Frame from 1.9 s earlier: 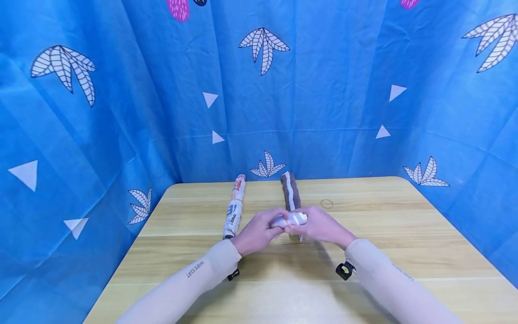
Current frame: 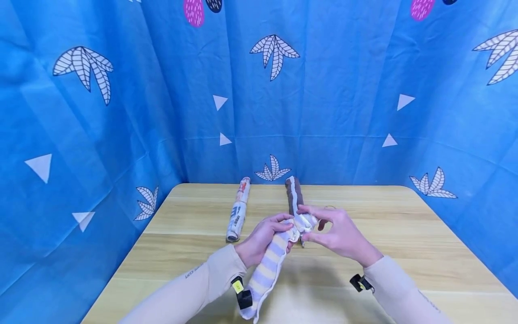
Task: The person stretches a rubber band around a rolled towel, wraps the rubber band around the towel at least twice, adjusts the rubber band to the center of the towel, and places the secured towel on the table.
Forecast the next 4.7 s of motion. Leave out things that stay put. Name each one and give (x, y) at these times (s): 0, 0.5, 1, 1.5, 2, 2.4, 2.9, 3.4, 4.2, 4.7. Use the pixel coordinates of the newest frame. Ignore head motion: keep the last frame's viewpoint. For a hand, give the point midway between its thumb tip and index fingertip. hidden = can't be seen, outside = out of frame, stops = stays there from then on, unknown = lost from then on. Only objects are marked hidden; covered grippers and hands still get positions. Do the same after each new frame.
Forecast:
lavender and yellow striped rolled towel: (274, 258) (273, 256) (285, 237) (291, 236) (297, 230) (296, 228) (293, 238) (250, 247) (287, 236) (286, 237)
left hand: (293, 223) (293, 231) (298, 234) (297, 240) (297, 238) (292, 246) (296, 245) (291, 245) (291, 239) (297, 238)
right hand: (298, 224) (296, 237) (297, 231) (295, 229) (294, 228) (295, 228) (294, 228) (295, 229) (298, 220) (298, 227)

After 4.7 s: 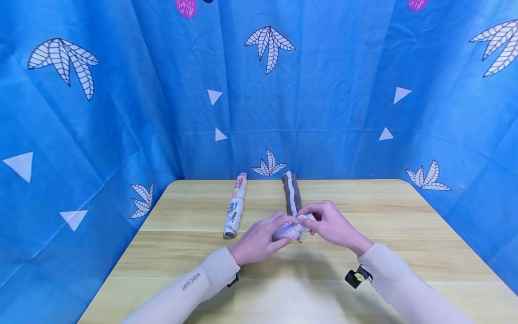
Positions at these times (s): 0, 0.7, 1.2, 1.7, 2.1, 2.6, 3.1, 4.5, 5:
lavender and yellow striped rolled towel: (282, 232) (288, 235) (279, 235) (282, 232) (292, 228) (297, 226) (296, 226) (286, 229) (293, 229)
left hand: (293, 233) (291, 238) (287, 232) (294, 230) (294, 229) (293, 230) (285, 241) (290, 227) (285, 238)

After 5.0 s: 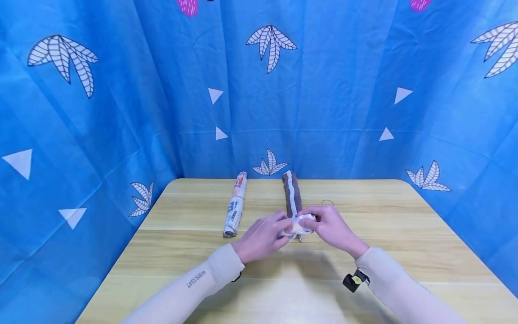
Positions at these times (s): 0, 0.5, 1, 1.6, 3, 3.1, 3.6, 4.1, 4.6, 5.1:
lavender and yellow striped rolled towel: (294, 229) (275, 238) (280, 229) (287, 230) (278, 235) (280, 236) (290, 232) (279, 232) (279, 231) (287, 228)
thin tan rubber band: (293, 226) (288, 227) (289, 225) (292, 224) (291, 227) (291, 230) (287, 235) (287, 230) (288, 227) (290, 226)

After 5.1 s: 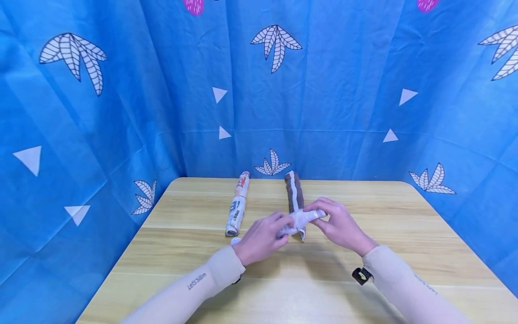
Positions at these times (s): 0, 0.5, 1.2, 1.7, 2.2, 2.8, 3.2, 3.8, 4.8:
thin tan rubber band: (292, 225) (286, 230) (287, 226) (288, 226) (282, 225) (284, 228) (288, 228) (282, 234) (286, 231)
left hand: (287, 232) (282, 236) (284, 231) (283, 231) (279, 231) (284, 231) (284, 234) (278, 239) (283, 236)

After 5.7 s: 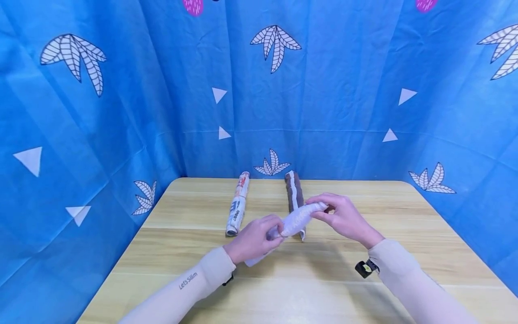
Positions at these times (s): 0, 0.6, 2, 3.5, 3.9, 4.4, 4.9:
lavender and yellow striped rolled towel: (285, 230) (270, 219) (271, 204) (267, 195) stops
brown rolled towel with white trim: (295, 200) (295, 200) (295, 200) (295, 200) (299, 203) (301, 203) (304, 208)
thin tan rubber band: (280, 234) (275, 219) hidden hidden hidden hidden hidden
left hand: (279, 237) (271, 219) (264, 197) (298, 191) (296, 192) (302, 190) (309, 196)
right hand: (306, 209) (310, 195) (318, 204) (332, 216) (333, 217) (331, 216) (329, 212)

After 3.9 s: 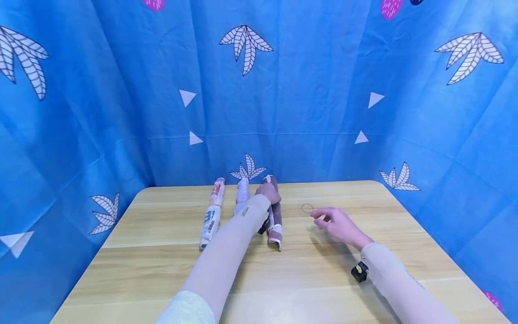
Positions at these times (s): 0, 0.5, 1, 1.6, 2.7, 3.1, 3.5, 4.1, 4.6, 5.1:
brown rolled towel with white trim: (274, 211) (276, 211) (279, 217) (283, 228) (265, 236) (266, 236) (264, 236) (264, 235) (262, 236) (265, 242)
thin tan rubber band: (307, 208) (307, 208) (307, 208) hidden (306, 211) (303, 218) (304, 223) (311, 219) (305, 217) (292, 223)
left hand: (273, 197) (279, 194) (286, 200) (288, 220) (270, 231) (267, 231) (266, 231) (264, 231) (265, 231) (270, 237)
right hand: (310, 220) (308, 219) (307, 215) (301, 212) (304, 215) (302, 217) (304, 225) (300, 213) (293, 218) (280, 225)

